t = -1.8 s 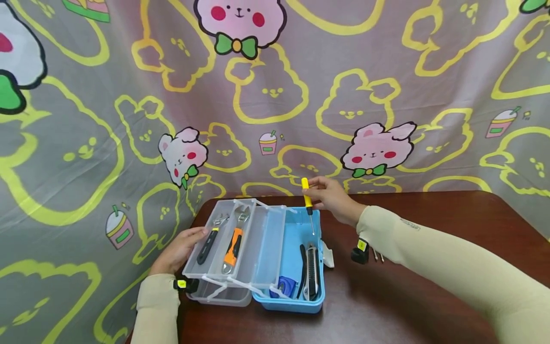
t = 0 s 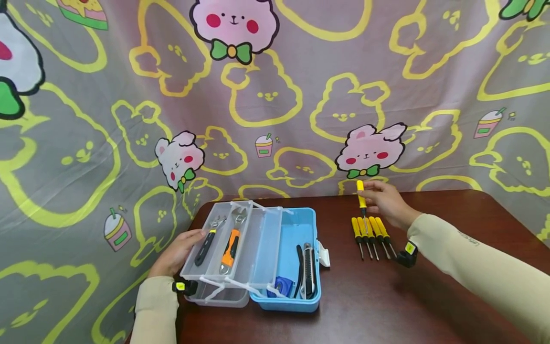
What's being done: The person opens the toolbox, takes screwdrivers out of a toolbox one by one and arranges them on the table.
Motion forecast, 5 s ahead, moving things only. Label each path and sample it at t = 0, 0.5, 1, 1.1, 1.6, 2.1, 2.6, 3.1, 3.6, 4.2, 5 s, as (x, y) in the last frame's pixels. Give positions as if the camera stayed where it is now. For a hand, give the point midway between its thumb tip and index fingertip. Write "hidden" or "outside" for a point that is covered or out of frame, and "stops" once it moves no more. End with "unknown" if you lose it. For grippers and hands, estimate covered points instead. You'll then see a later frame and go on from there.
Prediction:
yellow-handled screwdriver: (363, 204) (374, 210) (382, 218) (383, 219) (390, 226) (391, 228) (392, 232) stops
right hand: (360, 188) (371, 195) (377, 202) (378, 203) (383, 211) (385, 217) (384, 222) (385, 224) (385, 218) (363, 213) (339, 214)

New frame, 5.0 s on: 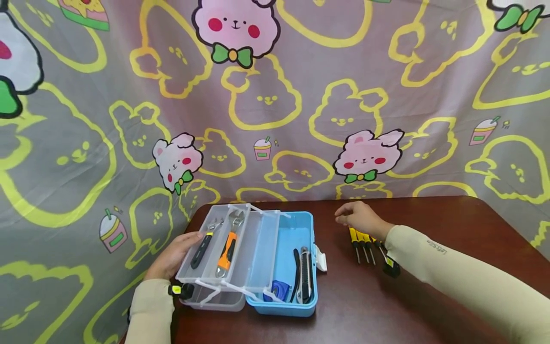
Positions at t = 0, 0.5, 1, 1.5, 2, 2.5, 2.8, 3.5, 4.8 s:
right hand: (336, 218) (319, 215) (293, 216) (280, 221) (262, 226) (250, 239) (248, 244) (236, 251) (253, 242)

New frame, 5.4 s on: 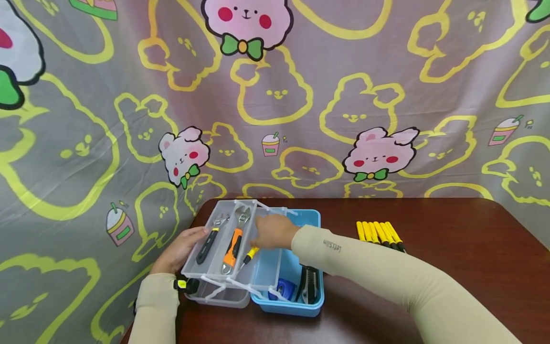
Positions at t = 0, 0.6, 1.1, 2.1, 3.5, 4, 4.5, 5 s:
yellow-handled screwdriver: (247, 258) (267, 251) (267, 236) (266, 222) (285, 218) (289, 220) (295, 224) (293, 229)
right hand: (254, 236) (257, 233) (259, 216) (261, 205) (279, 200) (283, 203) (289, 206) (287, 212)

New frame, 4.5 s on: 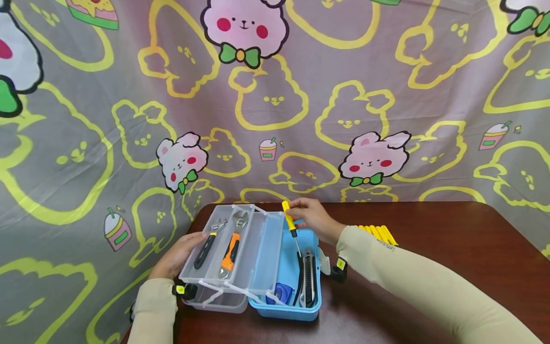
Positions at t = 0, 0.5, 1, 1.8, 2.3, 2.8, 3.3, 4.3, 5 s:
yellow-handled screwdriver: (292, 227) (290, 233) (287, 238) (294, 237) (313, 228) (329, 229) (348, 227) (393, 229) (399, 233)
right hand: (286, 210) (285, 216) (280, 221) (289, 221) (310, 212) (326, 213) (345, 211) (390, 211) (396, 215)

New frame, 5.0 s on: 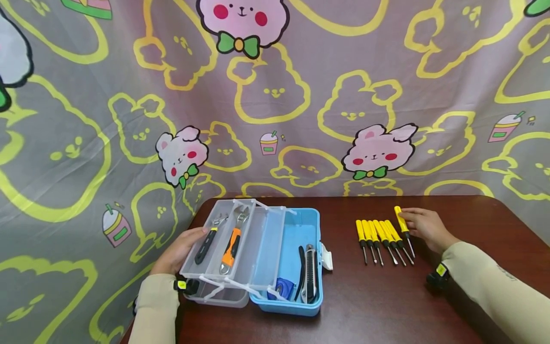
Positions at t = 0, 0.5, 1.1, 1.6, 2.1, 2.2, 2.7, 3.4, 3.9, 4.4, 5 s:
yellow-handled screwdriver: (404, 229) (404, 234) (404, 236) (406, 238) (405, 239) (406, 239) (406, 239) (408, 244) stops
right hand: (400, 211) (399, 218) (397, 223) (399, 225) (399, 226) (399, 227) (399, 227) (377, 220) (343, 229) (323, 239) (319, 250)

